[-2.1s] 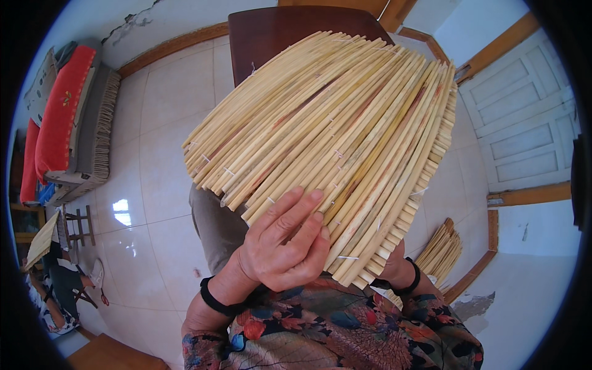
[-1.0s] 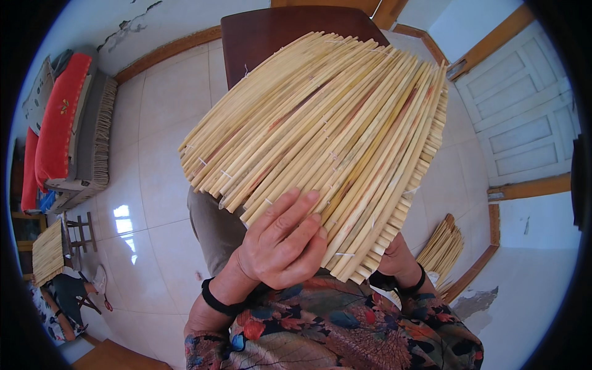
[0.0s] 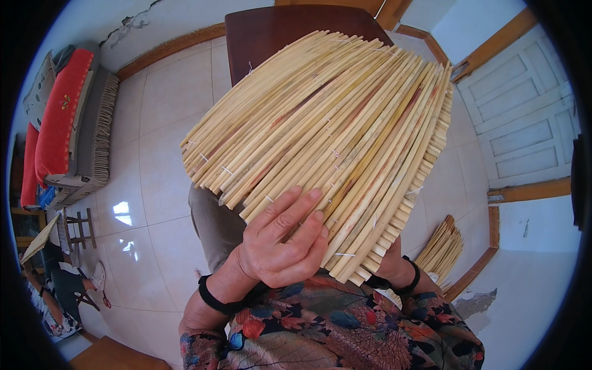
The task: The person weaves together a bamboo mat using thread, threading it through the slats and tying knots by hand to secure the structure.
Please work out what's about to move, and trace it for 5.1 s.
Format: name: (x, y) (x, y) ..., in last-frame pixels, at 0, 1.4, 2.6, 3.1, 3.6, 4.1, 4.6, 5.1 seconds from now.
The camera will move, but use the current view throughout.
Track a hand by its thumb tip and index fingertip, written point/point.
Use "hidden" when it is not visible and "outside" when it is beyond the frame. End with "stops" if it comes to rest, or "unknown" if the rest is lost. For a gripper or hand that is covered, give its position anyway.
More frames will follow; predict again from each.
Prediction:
bamboo slat mat: (327, 136) (323, 133) (286, 134) (287, 136) (285, 135) (295, 132) (294, 132) (298, 128)
white thread: hidden hidden hidden hidden (298, 155) (301, 168) (294, 163) (293, 196)
left hand: (320, 232)/(320, 234) (309, 218)/(309, 221) (266, 226)/(264, 218) (277, 209)/(280, 205) (277, 204)/(281, 199) (283, 206)/(285, 199) (282, 205)/(287, 196) (288, 203)/(294, 194)
right hand: (390, 232)/(353, 208) (328, 229)/(324, 203) (285, 213)/(285, 208) (281, 211)/(283, 206) (331, 36)/(316, 41) (296, 203)/(292, 198) (315, 135)/(313, 132) (301, 145)/(305, 148)

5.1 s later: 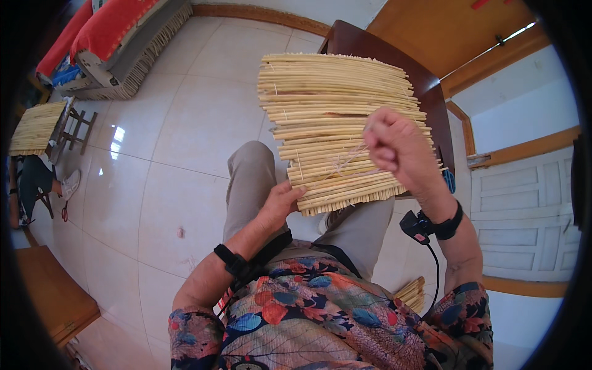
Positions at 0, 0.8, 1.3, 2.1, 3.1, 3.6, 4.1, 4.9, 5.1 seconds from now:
white thread: (350, 161) (407, 117) (388, 138) (376, 140) (352, 175) (301, 200) (380, 140) (422, 107) (428, 124)
left hand: (303, 189)/(309, 185) (304, 190)/(312, 191) (303, 187)/(312, 188) (309, 195)/(312, 191) (310, 197)/(311, 196) (277, 183)/(287, 182) (300, 197)/(308, 204) (319, 183)/(322, 191) (318, 179)/(323, 183)
right hand: (380, 120)/(380, 125) (469, 67)/(461, 65) (328, 186)/(323, 180) (333, 188)/(331, 179) (360, 165)/(353, 164) (362, 158)/(358, 150) (358, 155)/(354, 148) (454, 91)/(448, 76) (474, 86)/(468, 72)

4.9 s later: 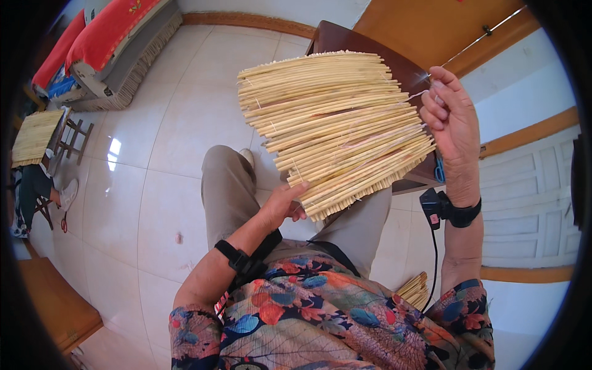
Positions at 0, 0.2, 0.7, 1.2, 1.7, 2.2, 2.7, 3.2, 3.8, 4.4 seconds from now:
bamboo slat mat: (336, 128) (339, 124) (344, 123) (340, 127) (343, 129) (348, 142) (348, 145) (338, 139) stops
white thread: (405, 104) (412, 120) (454, 101) (441, 145) (427, 192) (352, 225) (327, 212) (311, 203) stops
left hand: (307, 184)/(311, 193) (306, 181)/(312, 185) (304, 185)/(309, 182) (308, 189)/(312, 178) (292, 183)/(295, 170) (282, 176)/(289, 171) (285, 190)/(296, 192) (290, 197)/(298, 201) stops
right hand: (437, 86)/(430, 71) (457, 79)/(451, 66) (527, 62)/(519, 43) (504, 95)/(494, 80) (494, 199)/(492, 191) (431, 217)/(425, 199) (320, 205)/(317, 206) (315, 199)/(311, 194) stops

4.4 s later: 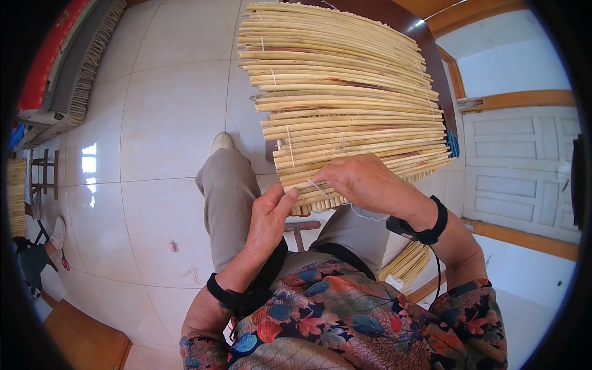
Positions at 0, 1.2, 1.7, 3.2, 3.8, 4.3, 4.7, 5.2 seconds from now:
bamboo slat mat: (344, 102) (354, 101) (354, 101) (353, 101) (351, 100) (352, 98) (355, 99) (360, 104)
white thread: (324, 192) hidden (382, 224) (364, 216) (366, 219) hidden hidden hidden
left hand: (294, 191)/(301, 189) (297, 191)/(307, 188) (300, 191)/(306, 192) (303, 194)/(309, 195) (304, 196)/(309, 196) stops
right hand: (333, 183)/(321, 178) (332, 189)/(330, 186) (329, 189)/(325, 185) (336, 192)/(326, 188) (336, 191)/(326, 189) (329, 192)/(327, 186) (332, 193)/(329, 189) (322, 196)/(320, 188)

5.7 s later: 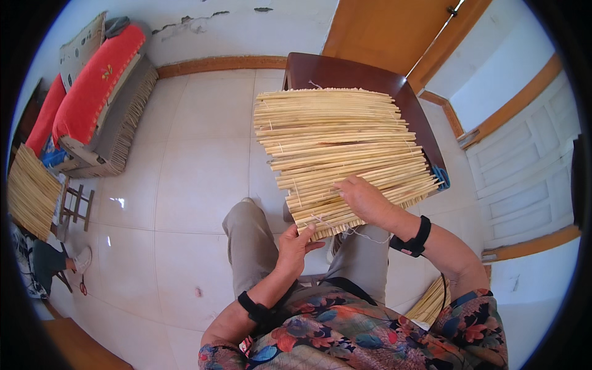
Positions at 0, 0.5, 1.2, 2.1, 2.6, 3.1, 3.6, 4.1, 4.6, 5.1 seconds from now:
bamboo slat mat: (342, 155) (358, 133) (532, 179) (385, 168) (378, 179) (385, 178) (390, 177) (394, 176) (387, 176) (384, 175)
white thread: (356, 231) (382, 219) (497, 291) hidden hidden (411, 244) (419, 242) (421, 242) (417, 242) (413, 244)
left hand: (311, 225)/(315, 221) (304, 197)/(309, 186) (488, 288)/(507, 260) (366, 252)/(375, 236) (356, 272)/(363, 265) (368, 267)/(378, 263) (375, 265)/(384, 261) (379, 264)/(390, 255) (372, 263)/(382, 256) (371, 264)/(381, 253)
right hand: (343, 197)/(339, 190) (369, 171)/(362, 156) (521, 206)/(524, 160) (383, 215)/(385, 200) (360, 269)/(355, 251) (364, 265)/(368, 239) (370, 262)/(371, 245) (377, 254)/(376, 240) (370, 259)/(370, 236) (360, 262)/(365, 240)

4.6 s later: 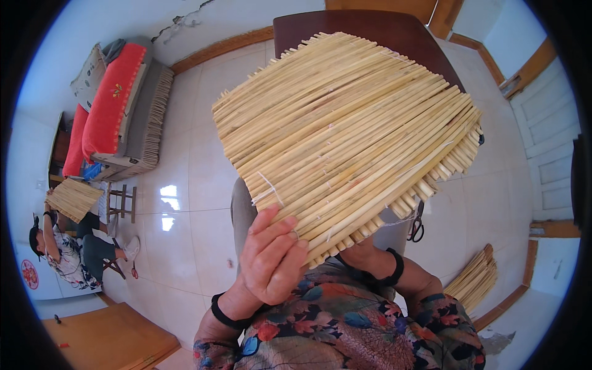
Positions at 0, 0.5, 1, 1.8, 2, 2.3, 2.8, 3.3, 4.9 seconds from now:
bamboo slat mat: (342, 139) (342, 137) (342, 138) (344, 136) (344, 135) (339, 134) (336, 131) (346, 130) (326, 127)
left hand: (302, 246)/(301, 242) (300, 246)/(301, 238) (295, 248)/(299, 239) (293, 249)/(295, 240) (291, 250)/(292, 240) (288, 248)/(290, 240) (291, 242)/(290, 236) (300, 244)/(298, 237) (290, 224)/(298, 219)
right hand: (332, 236)/(332, 210) (327, 236)/(329, 214) (329, 238)/(327, 215) (320, 239)/(319, 217) (318, 241)/(318, 217) (320, 232)/(316, 216) (316, 243)/(313, 213) (323, 238)/(318, 216) (322, 219)/(320, 214)

